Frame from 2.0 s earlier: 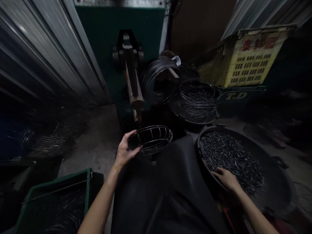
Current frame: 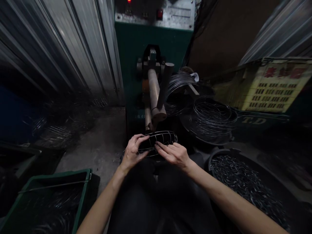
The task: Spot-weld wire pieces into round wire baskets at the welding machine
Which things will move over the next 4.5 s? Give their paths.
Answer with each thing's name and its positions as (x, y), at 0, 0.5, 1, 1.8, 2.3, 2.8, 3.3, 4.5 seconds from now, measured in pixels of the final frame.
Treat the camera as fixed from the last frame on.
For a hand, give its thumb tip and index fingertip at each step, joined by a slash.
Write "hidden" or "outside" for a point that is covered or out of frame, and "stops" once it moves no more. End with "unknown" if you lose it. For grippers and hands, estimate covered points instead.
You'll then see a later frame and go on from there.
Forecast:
round wire basket: (157, 143) (155, 139) (155, 139) (166, 165) (164, 160) (168, 156) (163, 153) (157, 144)
short wire piece: hidden hidden hidden hidden hidden (168, 150) (163, 147) (156, 139)
left hand: (148, 149)/(149, 137) (146, 145)/(147, 133) (145, 145)/(146, 132) (155, 167)/(155, 153) (154, 161)/(151, 148) (159, 157)/(159, 144) (155, 155)/(154, 142) (148, 148)/(147, 136)
right hand: (161, 149)/(155, 147) (158, 144)/(154, 142) (157, 143)/(151, 141) (228, 204)/(226, 202) (247, 197)/(243, 200) (170, 159)/(165, 152) (168, 155)/(161, 151) (162, 149)/(155, 145)

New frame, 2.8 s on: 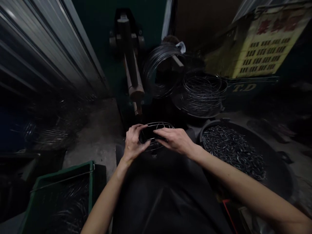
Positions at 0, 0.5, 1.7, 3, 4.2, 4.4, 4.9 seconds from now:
round wire basket: (156, 136) (152, 134) (145, 127) (141, 122) (151, 135) stops
short wire piece: (155, 131) (150, 128) (142, 123) (141, 119) hidden hidden hidden
short wire piece: hidden hidden hidden hidden (217, 146) (192, 142) (165, 138)
left hand: (148, 139)/(146, 127) (144, 138)/(141, 126) (137, 132)/(133, 122) (132, 130)/(129, 117) (139, 140)/(136, 124) (140, 139)/(139, 125) (142, 140)/(144, 127)
right hand: (158, 139)/(153, 133) (156, 135)/(150, 133) (149, 130)/(142, 128) (149, 127)/(141, 127) (217, 149)/(216, 145) (193, 147)/(189, 139) (168, 139)/(164, 136)

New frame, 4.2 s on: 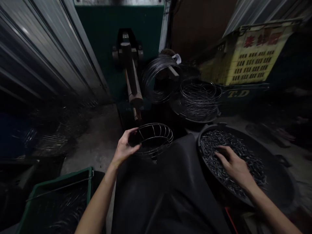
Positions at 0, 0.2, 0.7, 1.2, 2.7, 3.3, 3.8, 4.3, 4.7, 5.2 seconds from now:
round wire basket: (151, 139) (151, 140) (152, 141) (151, 142) (142, 128) (140, 128) (142, 128) (146, 135) (152, 145) (154, 142)
short wire piece: (215, 150) (191, 146) (164, 141) (151, 136) (140, 124) (141, 126) hidden hidden hidden hidden
short wire piece: hidden hidden hidden hidden hidden hidden hidden hidden (194, 159) (172, 152)
left hand: (140, 144)/(137, 129) (140, 143)/(139, 129) (142, 145)/(144, 131) (142, 146)/(144, 132) (135, 136)/(133, 124) (132, 136)/(123, 122) (132, 139)/(120, 129) (134, 144)/(125, 130) (142, 147)/(137, 134) (145, 146)/(141, 132)
right hand: (216, 153)/(214, 149) (192, 151)/(188, 143) (167, 143)/(163, 140) (153, 140)/(151, 136) (148, 129)/(140, 127) (152, 134)/(144, 130) (212, 170)/(210, 167) (229, 161)/(227, 163) (197, 161)/(192, 157) (174, 155)/(171, 147)

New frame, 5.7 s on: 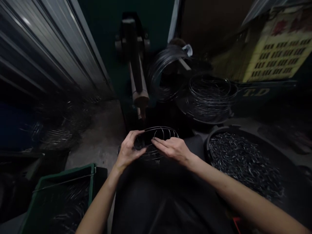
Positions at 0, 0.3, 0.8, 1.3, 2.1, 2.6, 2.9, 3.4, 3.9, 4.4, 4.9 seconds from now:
round wire basket: (156, 142) (151, 139) (150, 136) (149, 132) (144, 128) (146, 128) (147, 131) (154, 142) (151, 141) (157, 144) (150, 139)
short wire piece: (154, 136) (148, 132) (148, 131) (148, 128) (144, 125) hidden hidden hidden hidden hidden hidden
short wire piece: hidden hidden hidden hidden hidden hidden hidden hidden (235, 169) (157, 137) (149, 132)
left hand: (145, 146)/(144, 132) (140, 144)/(140, 131) (139, 142)/(137, 129) (138, 139)/(136, 126) (136, 135)/(133, 122) (135, 138)/(125, 125) (137, 141)/(129, 129) (141, 146)/(136, 130) (140, 145)/(135, 130) (147, 148)/(148, 134) (140, 144)/(140, 130)
right hand: (159, 145)/(153, 141) (154, 140)/(148, 138) (153, 139)/(146, 137) (153, 137)/(146, 136) (149, 133)/(143, 132) (222, 149)/(222, 146) (225, 177)/(224, 178) (225, 174)/(222, 174) (235, 169)/(231, 166) (162, 147)/(154, 140) (154, 140)/(148, 139)

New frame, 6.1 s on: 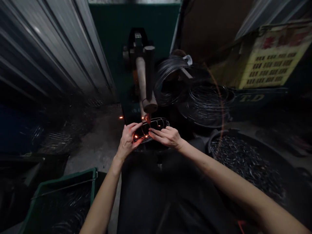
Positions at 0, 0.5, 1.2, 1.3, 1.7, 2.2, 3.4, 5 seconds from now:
round wire basket: (151, 130) (149, 135) (154, 141) (161, 146) (166, 156) (162, 148) (152, 132) (156, 143)
short wire piece: hidden hidden (233, 168) (210, 168) (183, 160) (161, 143) (150, 127) hidden
left hand: (141, 139)/(139, 125) (138, 145)/(126, 132) (145, 152)/(137, 140) (149, 156)/(144, 141) (156, 157)/(155, 144) (152, 152)/(152, 139) (143, 138)/(142, 127) (146, 146)/(143, 133)
right hand: (155, 136)/(148, 136) (226, 180)/(224, 178) (230, 169)/(229, 165) (213, 171)/(210, 168) (185, 163)/(182, 159) (166, 150)/(158, 146) (156, 136)/(149, 135) (256, 178)/(245, 181)

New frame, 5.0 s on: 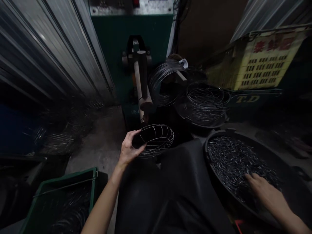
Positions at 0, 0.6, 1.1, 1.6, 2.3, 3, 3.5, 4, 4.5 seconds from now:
round wire basket: (153, 140) (157, 143) (152, 141) (152, 136) (149, 130) (147, 132) (156, 144) (152, 144) (155, 146)
short wire piece: hidden (159, 140) (149, 136) (149, 131) (147, 126) hidden hidden hidden hidden
left hand: (144, 143)/(140, 131) (149, 147)/(149, 134) (144, 145)/(143, 133) (143, 141)/(141, 130) (142, 136)/(140, 125) (136, 142)/(127, 127) (143, 150)/(136, 134) (137, 152)/(126, 136) (143, 149)/(144, 136)
right hand: (250, 175)/(240, 178) (163, 147)/(157, 142) (157, 142)/(150, 142) (155, 139)/(149, 137) (154, 134)/(148, 132) unknown

